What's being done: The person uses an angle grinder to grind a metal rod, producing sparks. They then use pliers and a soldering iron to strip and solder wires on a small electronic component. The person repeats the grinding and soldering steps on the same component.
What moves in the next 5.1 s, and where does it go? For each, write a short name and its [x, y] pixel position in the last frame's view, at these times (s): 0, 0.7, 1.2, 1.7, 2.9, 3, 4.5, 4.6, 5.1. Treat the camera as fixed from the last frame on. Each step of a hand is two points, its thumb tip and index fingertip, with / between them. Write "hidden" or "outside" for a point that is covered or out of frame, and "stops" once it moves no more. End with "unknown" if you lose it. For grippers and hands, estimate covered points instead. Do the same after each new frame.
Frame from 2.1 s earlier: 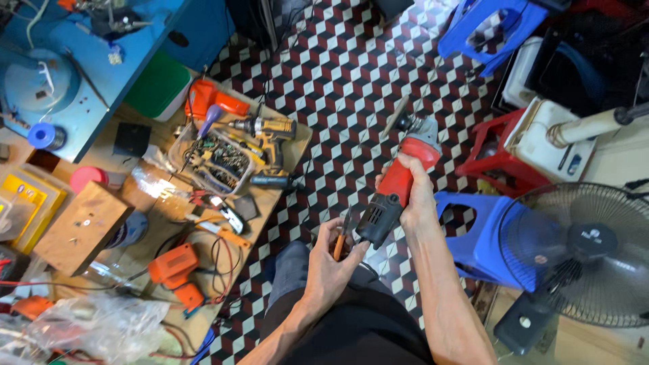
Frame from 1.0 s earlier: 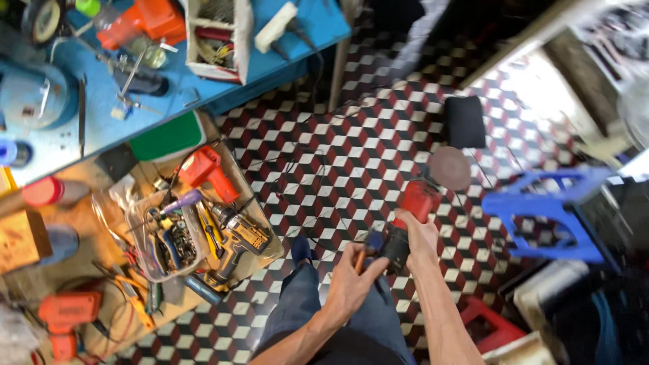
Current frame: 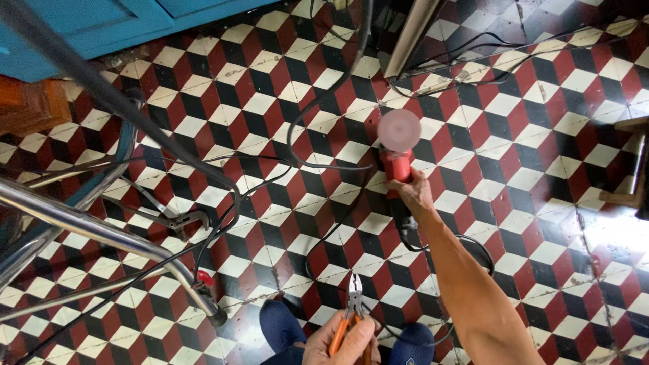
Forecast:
red and black angle grinder: [399, 170] [346, 193] [346, 193] [346, 193] [346, 193] [346, 193] hidden hidden hidden
right hand: [387, 185]/[397, 175] outside unknown

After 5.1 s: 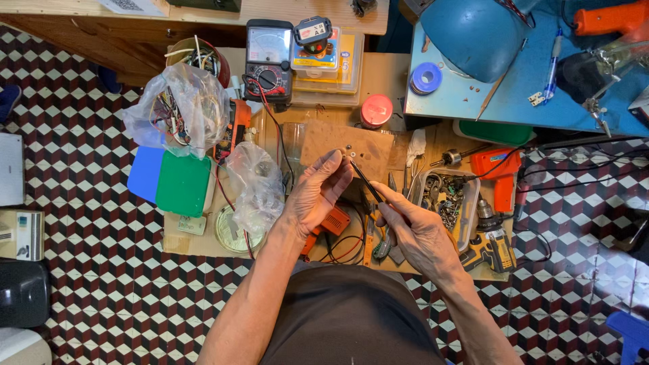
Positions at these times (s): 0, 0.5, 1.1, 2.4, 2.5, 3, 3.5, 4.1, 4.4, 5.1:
metal file with purple handle: [375, 195] [375, 193] [384, 223] [374, 199] [373, 202] [369, 211] [383, 223] [395, 225] [400, 227] [402, 232]
left hand: [332, 158]/[338, 154] [335, 163]/[340, 155] [341, 164]/[350, 154] [341, 161]/[347, 162] [342, 157]/[350, 158] [342, 172]/[356, 164] [343, 200]/[310, 203] [341, 204]/[327, 200] [344, 209]/[327, 201] [355, 224]/[317, 227]
right hand: [383, 212]/[375, 184] [381, 211]/[371, 183] [381, 210]/[369, 189] [377, 212]/[369, 184] [377, 212]/[368, 193] [367, 209]/[356, 199] [380, 227]/[370, 219] [393, 229]/[382, 219] [395, 231]/[386, 223] [403, 242]/[393, 230]

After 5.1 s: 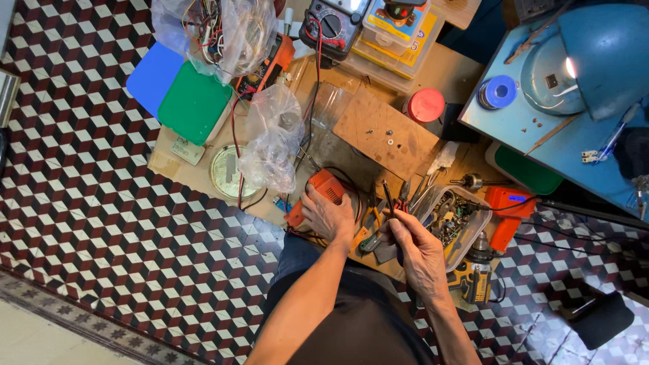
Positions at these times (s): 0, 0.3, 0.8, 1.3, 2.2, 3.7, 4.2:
metal file with purple handle: [393, 218] [402, 219] [405, 217] [411, 215] [401, 214] [418, 226] [418, 227]
orange soldering gun with vents: [322, 191] [327, 194] [329, 206] [341, 215] [323, 201] [499, 200] [499, 191]
left hand: [347, 195]/[309, 185] [347, 187]/[305, 178] [337, 187]/[320, 176] [347, 203]/[345, 195] [309, 171]/[316, 183] [374, 187]/[390, 166] [374, 188]/[393, 168]
right hand: [397, 227]/[390, 213] [407, 228]/[399, 215] [409, 228]/[399, 215] [414, 224]/[404, 213] [404, 226]/[395, 212] [422, 243]/[414, 225] [421, 242]/[414, 225]

